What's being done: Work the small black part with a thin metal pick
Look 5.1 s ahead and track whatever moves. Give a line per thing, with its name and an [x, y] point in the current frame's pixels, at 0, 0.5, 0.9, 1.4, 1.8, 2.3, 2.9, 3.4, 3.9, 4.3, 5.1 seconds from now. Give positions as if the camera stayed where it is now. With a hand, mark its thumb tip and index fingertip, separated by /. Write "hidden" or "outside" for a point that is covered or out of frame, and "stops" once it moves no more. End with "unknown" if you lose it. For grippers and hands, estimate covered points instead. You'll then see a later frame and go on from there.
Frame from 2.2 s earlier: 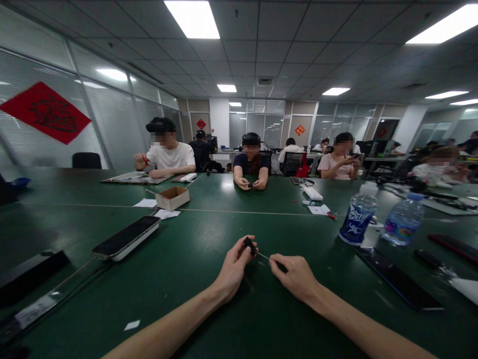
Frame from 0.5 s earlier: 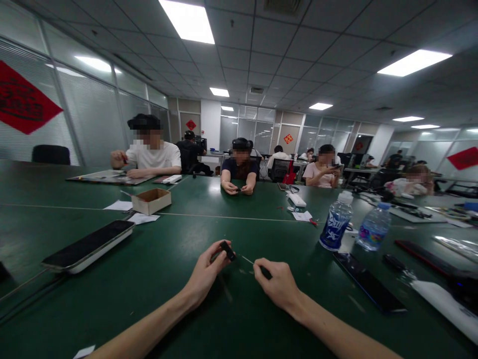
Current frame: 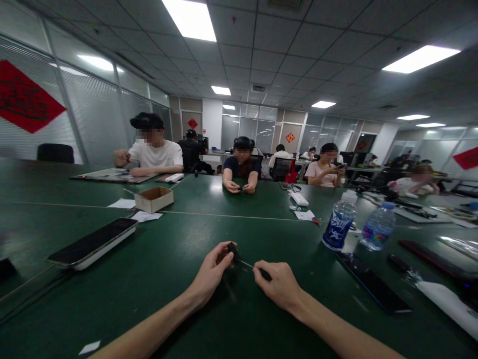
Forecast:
left hand: [233, 252]/[237, 244] [233, 253]/[238, 246] [233, 254]/[236, 249] [238, 259]/[242, 257] [233, 254]/[237, 251] [235, 254]/[239, 247] [234, 254]/[238, 246] [233, 254]/[238, 247] [231, 250]/[233, 241] [234, 252]/[235, 242] [233, 251]/[237, 245]
right hand: [257, 271]/[255, 274] [257, 271]/[253, 274] [257, 272]/[253, 274] [261, 263]/[257, 265] [257, 270]/[255, 275] [258, 270]/[255, 275] [257, 271]/[253, 275] [258, 271]/[254, 275] [257, 275]/[253, 273] [256, 283]/[251, 278] [257, 270]/[254, 272]

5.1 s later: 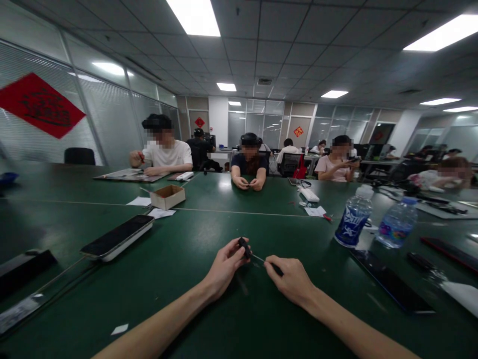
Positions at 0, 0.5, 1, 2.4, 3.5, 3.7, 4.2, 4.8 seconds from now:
small black plastic part: [244, 248] [252, 256] [245, 250] [245, 252] [244, 249] [245, 251] [245, 249] [241, 251]
thin metal pick with black handle: [268, 263] [276, 256] [267, 265] [268, 266] [270, 263] [272, 260] [268, 264] [265, 264]
left hand: [244, 246]/[248, 240] [252, 256]/[257, 251] [245, 249]/[249, 241] [245, 249]/[249, 242] [248, 250]/[252, 248] [248, 250]/[253, 249] [246, 249]/[250, 244] [245, 250]/[248, 245]
right hand: [268, 265]/[265, 267] [275, 257]/[270, 259] [269, 265]/[267, 269] [268, 266]/[266, 269] [271, 263]/[267, 265] [272, 260]/[269, 263] [269, 265]/[266, 268] [268, 266]/[265, 268]

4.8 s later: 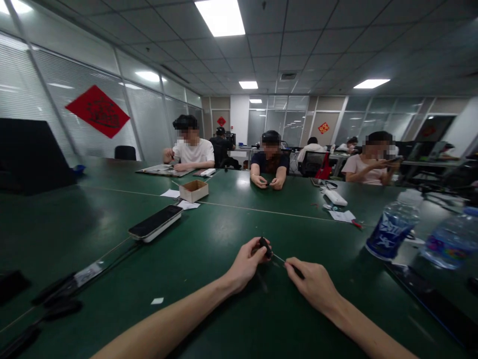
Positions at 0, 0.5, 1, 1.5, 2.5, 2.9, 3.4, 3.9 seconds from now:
small black plastic part: [264, 247] [269, 249] [269, 246] [277, 257] [270, 247] stops
thin metal pick with black handle: [288, 264] [300, 255] [292, 265] [301, 253] [295, 262] stops
left hand: [269, 247]/[272, 243] [272, 250]/[277, 248] [269, 247]/[273, 243] [278, 256]/[283, 256] [270, 245]/[274, 243] stops
right hand: [292, 267]/[288, 268] [299, 256]/[294, 257] [292, 267]/[288, 268] [300, 255]/[296, 256] [297, 263]/[292, 267] [294, 265]/[292, 269] [296, 262]/[292, 264] [293, 266]/[290, 268]

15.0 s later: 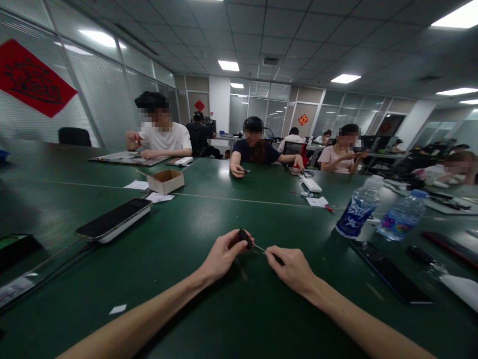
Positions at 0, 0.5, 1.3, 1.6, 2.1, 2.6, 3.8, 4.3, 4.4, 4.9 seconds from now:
small black plastic part: [245, 238] [246, 238] [245, 237] [246, 239] [247, 240] [242, 241] [241, 244] [235, 240] [236, 238] [242, 240]
right hand: [270, 255]/[267, 258] [270, 255]/[267, 259] [269, 255]/[266, 258] [269, 257]/[266, 259] [270, 252]/[267, 255] [268, 253]/[265, 251] [266, 259]/[262, 254] [265, 261]/[261, 255] [266, 258]/[263, 250] [267, 255]/[265, 243]

